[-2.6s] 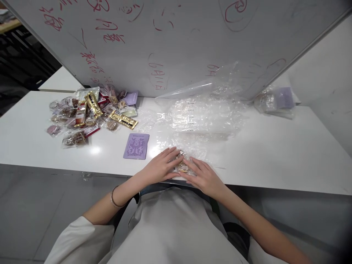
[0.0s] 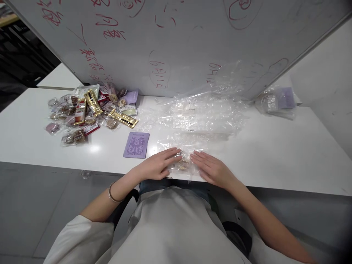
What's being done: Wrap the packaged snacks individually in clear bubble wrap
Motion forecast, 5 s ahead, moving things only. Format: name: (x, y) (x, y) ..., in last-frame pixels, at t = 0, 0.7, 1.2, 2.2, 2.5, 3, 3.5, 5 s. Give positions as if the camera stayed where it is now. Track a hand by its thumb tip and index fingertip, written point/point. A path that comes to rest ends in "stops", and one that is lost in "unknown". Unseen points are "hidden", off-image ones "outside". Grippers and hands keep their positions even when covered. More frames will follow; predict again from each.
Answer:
round dark snack in clear wrapper: (184, 156) (180, 151) (181, 154) (181, 156) (172, 156) (175, 163) (174, 169) (179, 168)
small tan snack in clear wrapper: (183, 165) (186, 150) (179, 162) (188, 165) (180, 163) (182, 171) (182, 175) (189, 168)
clear bubble wrap sheet: (184, 157) (183, 151) (182, 153) (186, 161) (177, 161) (183, 166) (185, 169) (185, 169)
left hand: (166, 169)/(183, 159) (171, 149)/(172, 151) (169, 163)/(178, 155) (167, 151)/(170, 156) (156, 154)/(159, 155) (163, 155)/(159, 167) (162, 167)/(167, 160) (169, 173)/(174, 166)
right hand: (201, 169)/(189, 159) (196, 148)/(194, 157) (199, 159)/(195, 148) (205, 155)/(208, 159) (198, 154)/(200, 157) (203, 156)/(207, 169) (199, 166)/(200, 159) (199, 182)/(196, 169)

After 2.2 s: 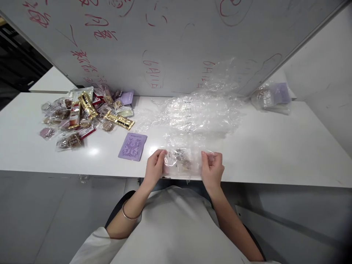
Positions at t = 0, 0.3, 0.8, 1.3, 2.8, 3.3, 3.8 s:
round dark snack in clear wrapper: (179, 155) (169, 156) (173, 163) (172, 170) (177, 168) (179, 156) (181, 157)
small tan snack in clear wrapper: (186, 165) (178, 163) (181, 171) (180, 175) (188, 168) (190, 162) (193, 162)
clear bubble wrap sheet: (184, 161) (175, 162) (181, 166) (183, 169) (183, 169) (187, 160) (189, 160)
left hand: (165, 151)/(168, 157) (153, 155)/(157, 156) (160, 156)/(157, 168) (161, 167)/(165, 161) (167, 173)/(172, 167) (165, 154)/(166, 156) (174, 147)/(169, 149)
right hand: (203, 154)/(206, 158) (195, 153)/(198, 157) (200, 155)/(205, 168) (197, 165)/(198, 158) (197, 181)/(194, 168) (209, 157)/(209, 159) (209, 151)/(212, 161)

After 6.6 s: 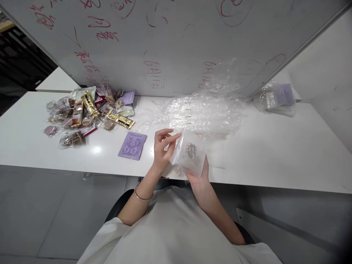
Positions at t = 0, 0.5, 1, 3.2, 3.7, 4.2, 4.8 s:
round dark snack in clear wrapper: (191, 150) (185, 154) (186, 157) hidden hidden hidden hidden
small tan snack in clear wrapper: (188, 161) (192, 163) (195, 164) hidden hidden hidden hidden
clear bubble wrap sheet: (189, 153) (192, 157) (192, 160) (263, 95) (264, 92) stops
left hand: (174, 141)/(180, 138) (192, 155)/(186, 154) (192, 156)/(193, 153) (161, 135)/(162, 127) (161, 136)/(162, 129) (151, 142)/(153, 138) (140, 146)/(132, 146)

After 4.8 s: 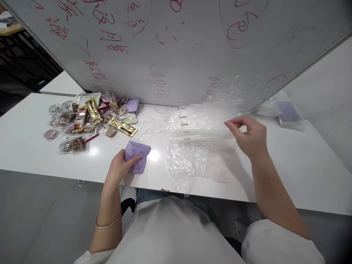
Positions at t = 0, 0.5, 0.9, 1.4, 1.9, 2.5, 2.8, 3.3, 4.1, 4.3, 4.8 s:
purple square snack packet: (137, 157) (132, 155) (166, 164) (172, 148) (177, 158) (180, 173) (181, 173) (181, 173) (181, 173) (183, 170) (183, 175)
clear bubble wrap sheet with black marks: (202, 125) (230, 98) (190, 134) (187, 147) (183, 155) (182, 156) stops
small brown snack in clear wrapper: (111, 131) (111, 131) (111, 131) (111, 131) (111, 131) (111, 131) (111, 131) (132, 139) (177, 155) (179, 160) (183, 171)
long gold snack packet: (123, 127) (123, 127) (123, 127) (123, 127) (123, 127) (123, 127) (119, 125) (120, 128) (121, 134) stops
left hand: (142, 155)/(133, 154) (131, 151)/(132, 150) (160, 163)/(162, 158) (173, 141)/(174, 146) (179, 150)/(177, 152) (151, 135)/(142, 123) (134, 133)/(130, 127) unknown
right hand: (227, 121)/(231, 125) (268, 77)/(260, 79) (201, 119)/(198, 118) (191, 156)/(192, 142) (197, 175)/(193, 181) (192, 195)/(189, 190) (189, 197)/(185, 187) (190, 194)/(186, 186) (190, 193)/(186, 186) (190, 194)/(186, 186) (193, 196)/(188, 194)

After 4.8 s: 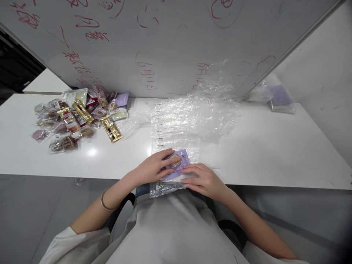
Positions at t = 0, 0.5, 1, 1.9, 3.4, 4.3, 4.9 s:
purple square snack packet: (176, 164) (174, 166) (173, 165) (176, 163) (172, 156) (177, 153) (173, 156)
left hand: (174, 171)/(181, 159) (175, 167)/(184, 158) (168, 162)/(177, 158) (171, 166)/(181, 157) (161, 170)/(168, 153) (184, 168)/(184, 148) (166, 162)/(171, 144)
right hand: (186, 184)/(181, 182) (186, 169)/(182, 171) (184, 159)/(185, 163) (184, 170)/(177, 158) (191, 157)/(182, 156) (188, 147)/(187, 138) (188, 152)/(176, 138)

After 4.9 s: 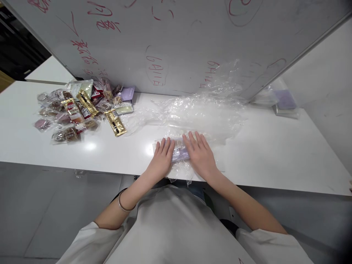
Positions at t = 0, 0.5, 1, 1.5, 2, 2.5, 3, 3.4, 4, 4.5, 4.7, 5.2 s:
purple square snack packet: (179, 152) (166, 145) (164, 146) (183, 148) (283, 118) (264, 96) stops
clear bubble wrap sheet with black marks: (178, 152) (166, 145) (164, 146) (183, 148) (283, 118) (264, 96) stops
small brown snack in clear wrapper: hidden (165, 140) (163, 140) (184, 144) hidden hidden hidden hidden hidden hidden hidden hidden
long gold snack packet: (115, 122) (115, 122) (115, 122) (115, 122) (115, 122) (115, 122) (115, 122) (114, 122) (116, 115) (155, 151) (144, 150) (157, 150)
clear bubble wrap sheet: hidden hidden hidden hidden (198, 112) (198, 112) (198, 112) (189, 112) (187, 115) (193, 110) (213, 31) (167, 143)
left hand: (170, 158)/(175, 141) (157, 151)/(155, 131) (163, 141)/(166, 138) (174, 139)/(179, 145) (151, 131)/(159, 127) (139, 124)/(143, 121) (146, 134)/(151, 130) (118, 124)/(112, 127) (119, 126)/(115, 124) (147, 155)/(150, 152) (136, 157)/(141, 152) (148, 150)/(154, 144)
right hand: (192, 149)/(181, 135) (181, 149)/(179, 136) (173, 153)/(172, 133) (188, 140)/(185, 140) (301, 109)/(291, 106) (253, 86)/(258, 82) (205, 116)/(205, 106) (204, 114)/(209, 106) (195, 117)/(199, 114) (211, 96)/(207, 92) (273, 26)/(261, 3) (179, 162)/(169, 162)

